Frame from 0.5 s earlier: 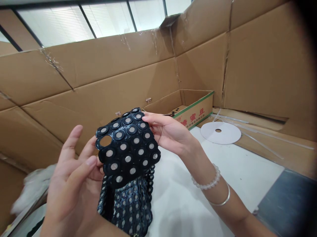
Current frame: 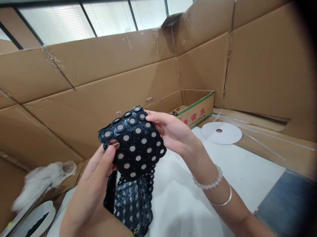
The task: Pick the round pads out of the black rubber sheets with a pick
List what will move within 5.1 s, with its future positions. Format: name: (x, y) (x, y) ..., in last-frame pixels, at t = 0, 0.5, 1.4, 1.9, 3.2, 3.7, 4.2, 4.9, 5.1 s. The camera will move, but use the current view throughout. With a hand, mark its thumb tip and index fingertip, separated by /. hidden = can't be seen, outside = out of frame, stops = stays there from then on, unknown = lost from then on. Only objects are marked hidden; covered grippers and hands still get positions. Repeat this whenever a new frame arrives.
black rubber sheet with round pads: (133, 144) (132, 145) (122, 145) (122, 147) (124, 152) (125, 151) (111, 154) (116, 155) (114, 156)
flat metal pick: hidden hidden (159, 120) (158, 121) (161, 127) (161, 128) (164, 127) stops
left hand: (116, 142)/(122, 137) (120, 145)/(124, 135) (115, 149)/(97, 142) (113, 148)/(99, 139) (101, 142)/(104, 136) (100, 140)/(103, 138) (99, 151)/(92, 143) (101, 149)/(101, 136) (105, 149)/(100, 138)
right hand: (143, 118)/(140, 112) (143, 120)/(140, 115) (139, 126)/(128, 119) (137, 126)/(126, 118) (130, 131)/(123, 122) (130, 131)/(123, 123) (131, 127)/(122, 134) (130, 129)/(120, 133) (131, 128)/(126, 135)

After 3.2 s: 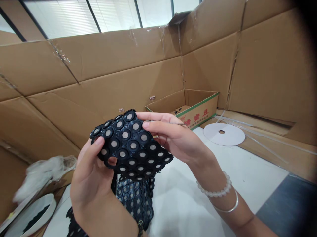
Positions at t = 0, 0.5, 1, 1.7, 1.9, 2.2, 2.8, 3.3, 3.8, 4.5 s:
black rubber sheet with round pads: (130, 146) (130, 146) (118, 147) (122, 149) (121, 150) (121, 151) (126, 152) (129, 152) (133, 146) (140, 141)
flat metal pick: (168, 123) (169, 124) (172, 123) (174, 125) (174, 124) (172, 123) (175, 122) (178, 122) (167, 124) (178, 115)
left hand: (108, 135)/(109, 131) (106, 134)/(108, 133) (105, 145)/(99, 136) (107, 142)/(107, 130) (111, 143)/(106, 131) (111, 142)/(108, 131) (113, 144)/(113, 131) (121, 145)/(114, 127) (122, 138)/(117, 124) (135, 135)/(129, 121)
right hand: (137, 125)/(131, 116) (138, 125)/(131, 117) (138, 122)/(129, 128) (138, 123)/(128, 126) (138, 122)/(133, 129) (139, 121)/(137, 128) (140, 120)/(140, 128) (143, 116)/(144, 135) (142, 111)/(150, 133) (155, 102)/(154, 120)

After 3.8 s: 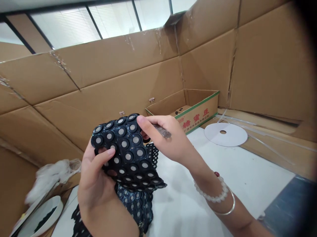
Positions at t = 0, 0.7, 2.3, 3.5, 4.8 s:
black rubber sheet with round pads: (126, 153) (133, 148) (131, 150) (130, 150) (124, 150)
flat metal pick: (159, 130) (170, 121) (165, 130) (163, 132) (171, 129)
left hand: (117, 145)/(112, 131) (128, 142)/(124, 128) unknown
right hand: (133, 119)/(144, 139) (146, 109)/(147, 126) (136, 121)/(133, 118) (138, 121)/(133, 121) (143, 115)/(130, 113)

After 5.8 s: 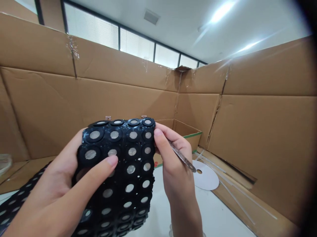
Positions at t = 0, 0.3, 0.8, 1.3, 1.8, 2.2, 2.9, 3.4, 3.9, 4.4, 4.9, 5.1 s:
black rubber sheet with round pads: (120, 174) (120, 175) (117, 156) (122, 162) (127, 165) (122, 180) (122, 185) (121, 182) (122, 187) (118, 188) (121, 183) (120, 191)
flat metal pick: (178, 153) (179, 152) (162, 144) (168, 150) (171, 145) (159, 152) (152, 154) (153, 162) (155, 155) (144, 159) (136, 164) (143, 158)
round black pad with grey centre: hidden hidden hidden (85, 117) (107, 125) (112, 130) (116, 131) (116, 130) (118, 130) (116, 133) (118, 133) (119, 135)
round black pad with grey centre: hidden hidden hidden (88, 128) (108, 136) hidden hidden (115, 143) (117, 143) (114, 145) (121, 151) (123, 152)
right hand: (154, 128)/(142, 120) (155, 126)/(143, 127) (139, 138)/(143, 137) (145, 138)/(142, 135) (147, 134)/(148, 125) (153, 146)/(151, 125) (133, 150)/(123, 151) (133, 147)/(116, 148) (133, 146)/(117, 143) (127, 148)/(114, 145) (125, 151)/(111, 146) (124, 145)/(117, 146)

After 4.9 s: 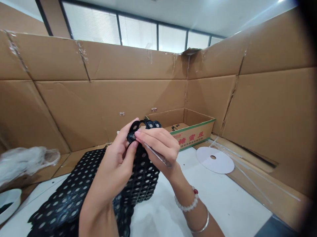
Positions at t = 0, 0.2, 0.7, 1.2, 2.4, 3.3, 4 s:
black rubber sheet with round pads: (144, 166) (143, 171) (149, 167) (133, 157) (143, 161) (144, 171) (147, 166)
flat metal pick: (154, 151) (158, 147) (209, 117) (167, 118) (153, 147) (154, 144) (207, 119)
round black pad with grey centre: (135, 128) (136, 129) (184, 116) hidden hidden hidden hidden
round black pad with grey centre: (139, 142) (141, 143) (145, 146) (116, 133) (129, 129) (137, 131) (184, 112)
left hand: (140, 140)/(139, 118) (143, 142)/(140, 120) (144, 146)/(134, 126) (123, 132)/(117, 128) (141, 138)/(139, 128) (148, 141)/(145, 124) (146, 148)/(150, 140)
right hand: (143, 142)/(132, 139) (141, 137)/(136, 139) (191, 113)/(190, 115) (159, 117)/(156, 120) (136, 140)/(137, 149) (143, 135)/(139, 143) (190, 112)/(188, 114)

